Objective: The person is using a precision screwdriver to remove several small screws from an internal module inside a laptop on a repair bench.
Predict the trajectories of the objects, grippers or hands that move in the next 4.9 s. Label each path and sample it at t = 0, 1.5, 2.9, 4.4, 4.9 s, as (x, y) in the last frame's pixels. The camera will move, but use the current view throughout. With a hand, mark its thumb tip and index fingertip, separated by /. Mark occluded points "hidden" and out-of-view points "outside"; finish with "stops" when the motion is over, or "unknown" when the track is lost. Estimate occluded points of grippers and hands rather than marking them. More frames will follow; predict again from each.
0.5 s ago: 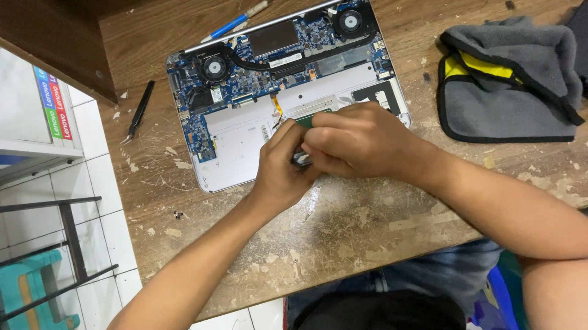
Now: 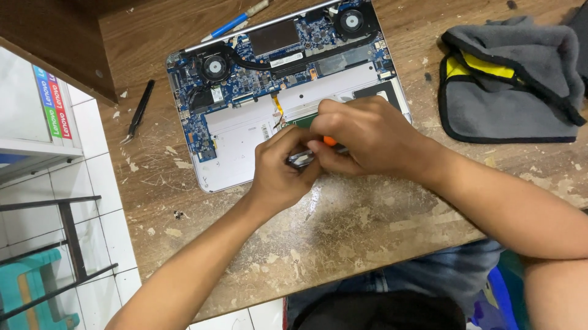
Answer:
left hand: (321, 148)/(320, 144) (325, 154)/(323, 139) (320, 155)/(322, 140) (326, 153)/(329, 148) (330, 158)/(324, 141)

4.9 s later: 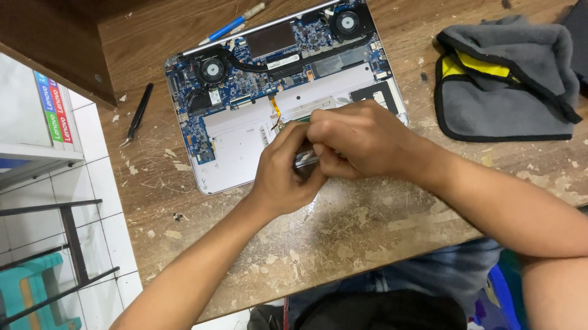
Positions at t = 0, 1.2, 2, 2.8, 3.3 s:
left hand: (328, 158)/(321, 141) (313, 174)/(319, 120) (310, 171)/(321, 120) (319, 169)/(322, 133) (321, 167)/(322, 141)
right hand: (320, 142)/(311, 143) (322, 128)/(312, 131) (321, 135)/(300, 128) (326, 120)/(315, 121) (319, 126)/(310, 125)

